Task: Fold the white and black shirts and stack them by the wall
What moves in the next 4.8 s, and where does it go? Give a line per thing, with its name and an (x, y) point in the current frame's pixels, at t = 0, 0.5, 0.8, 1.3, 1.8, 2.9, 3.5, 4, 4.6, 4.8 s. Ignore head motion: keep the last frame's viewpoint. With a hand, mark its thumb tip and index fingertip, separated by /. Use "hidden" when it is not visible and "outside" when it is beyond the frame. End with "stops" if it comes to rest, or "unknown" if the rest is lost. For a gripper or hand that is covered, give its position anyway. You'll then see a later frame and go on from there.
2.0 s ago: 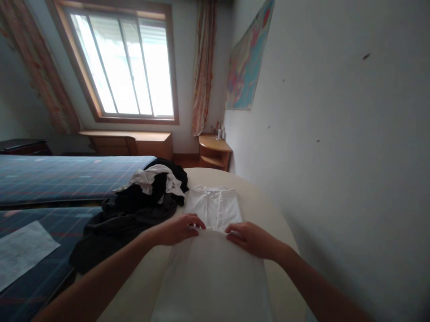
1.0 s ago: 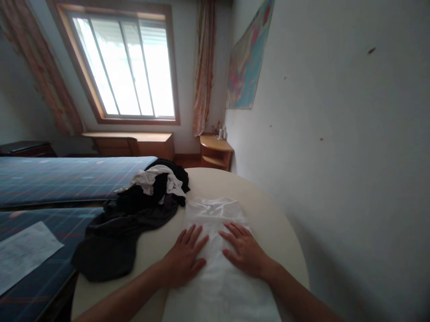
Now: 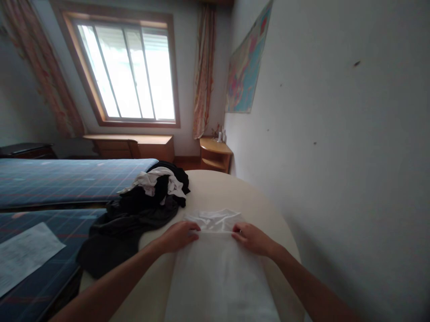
white shirt: (216, 268) (216, 259) (215, 257) (216, 255) (215, 237) (213, 236) (216, 237) (214, 245) stops
left hand: (196, 236)/(199, 232) (193, 214)/(196, 209) (189, 211)/(194, 206) (211, 225)/(211, 212) (214, 207)/(214, 198) (198, 214)/(201, 206) (199, 216)/(201, 208) (192, 212)/(194, 204) (191, 211)/(193, 207) (191, 208)/(192, 205)
right hand: (233, 234)/(234, 236) (231, 211)/(227, 208) (231, 209)/(227, 205) (215, 222)/(215, 210) (219, 205)/(219, 197) (211, 216)/(210, 204) (228, 215)/(230, 203) (234, 212)/(235, 209) (238, 211)/(240, 212) (236, 207)/(239, 206)

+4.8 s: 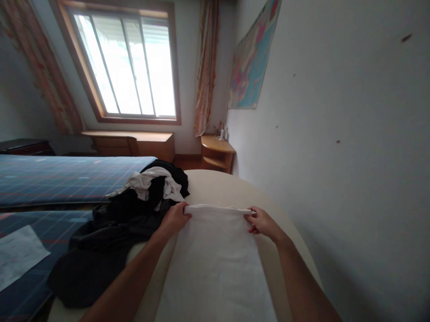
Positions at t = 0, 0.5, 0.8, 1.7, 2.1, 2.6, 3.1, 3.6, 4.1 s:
white shirt: (217, 262) (218, 234) (220, 239) (220, 250) stops
left hand: (190, 215)/(190, 211) (192, 202)/(191, 197) (191, 213)/(192, 206) (187, 237)/(184, 237) (185, 221)/(184, 224) (185, 222)/(182, 228) (184, 220)/(179, 229) (187, 225)/(180, 225) (185, 246)/(182, 225)
right hand: (242, 215)/(244, 214) (247, 202)/(251, 200) (254, 214)/(259, 212) (249, 228)/(255, 237) (246, 221)/(246, 223) (247, 221)/(247, 225) (247, 221)/(248, 226) (246, 223)/(244, 222) (244, 226)/(241, 220)

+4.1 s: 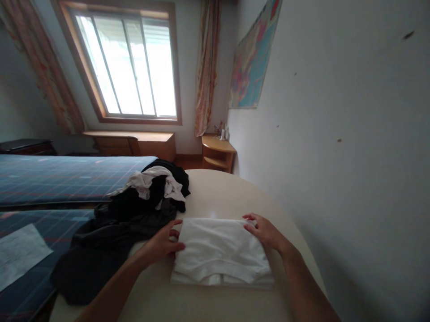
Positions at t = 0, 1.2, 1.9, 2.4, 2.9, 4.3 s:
white shirt: (220, 250) (217, 253) (220, 255) (246, 219) (264, 201) (265, 203)
left hand: (186, 245)/(183, 224) (202, 258)/(198, 266) (198, 256)/(205, 231) (195, 241)/(196, 224) (192, 243)/(197, 227) (148, 175)/(148, 175)
right hand: (245, 225)/(243, 220) (224, 266)/(229, 276) (201, 281)/(201, 238) (221, 218)/(230, 207) (241, 192)/(252, 190) (227, 220)/(230, 210)

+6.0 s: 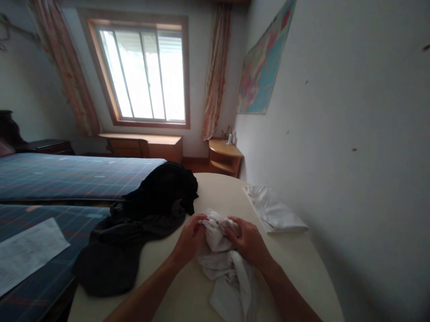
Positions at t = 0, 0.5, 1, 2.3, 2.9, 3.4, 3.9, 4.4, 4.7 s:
off-white shirt: (225, 253) (225, 252) (228, 255) (227, 274) (219, 256) (220, 246) (219, 243) (222, 226) (222, 228)
left hand: (204, 225)/(208, 220) (206, 230)/(204, 227) (197, 215)/(196, 213) (200, 233)/(202, 224) (201, 239)/(206, 230) (196, 223)/(202, 215) (202, 229)/(206, 229) (199, 225)/(206, 214) (202, 234)/(211, 229)
right hand: (231, 226)/(230, 222) (234, 225)/(238, 223) (260, 213)/(258, 214) (242, 229)/(244, 233) (238, 236)/(234, 229) (248, 225)/(241, 218) (242, 226)/(242, 227) (242, 224)/(239, 209) (237, 229)/(233, 227)

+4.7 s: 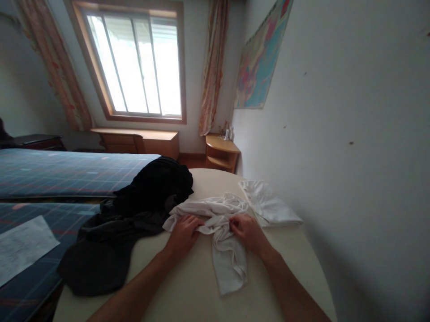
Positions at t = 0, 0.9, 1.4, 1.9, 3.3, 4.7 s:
off-white shirt: (216, 224) (217, 229) (210, 227) (210, 234) (217, 257) (216, 268)
left hand: (196, 230)/(205, 225) (199, 234)/(191, 244) (208, 264)/(214, 248) (207, 248)/(205, 252) (197, 234)/(187, 247) (181, 213)/(181, 211)
right hand: (231, 224)/(228, 222) (278, 206)/(269, 203) (231, 243)/(228, 231) (233, 246)/(235, 250) (247, 219)/(249, 228) (237, 225)/(242, 225)

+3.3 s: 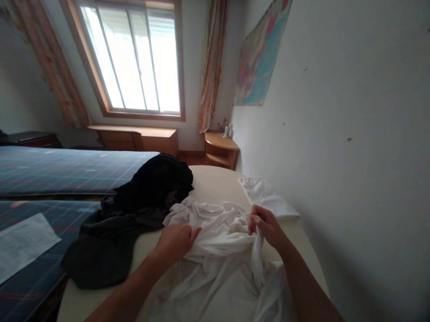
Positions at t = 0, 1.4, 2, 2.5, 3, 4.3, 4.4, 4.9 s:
off-white shirt: (218, 250) (217, 261) (219, 266) stops
left hand: (199, 229)/(188, 242) (183, 208)/(183, 206) (185, 218)/(188, 216) (187, 229)/(191, 223) (191, 211)/(194, 211) (207, 226)/(208, 228) (207, 227)/(207, 229) (203, 222)/(203, 223)
right hand: (248, 214)/(250, 222) (238, 220)/(243, 220) (242, 230)/(239, 228) (249, 207)/(247, 208) (250, 211)/(245, 208) (219, 228)/(214, 222) (217, 230)/(214, 224) (243, 211)/(237, 203)

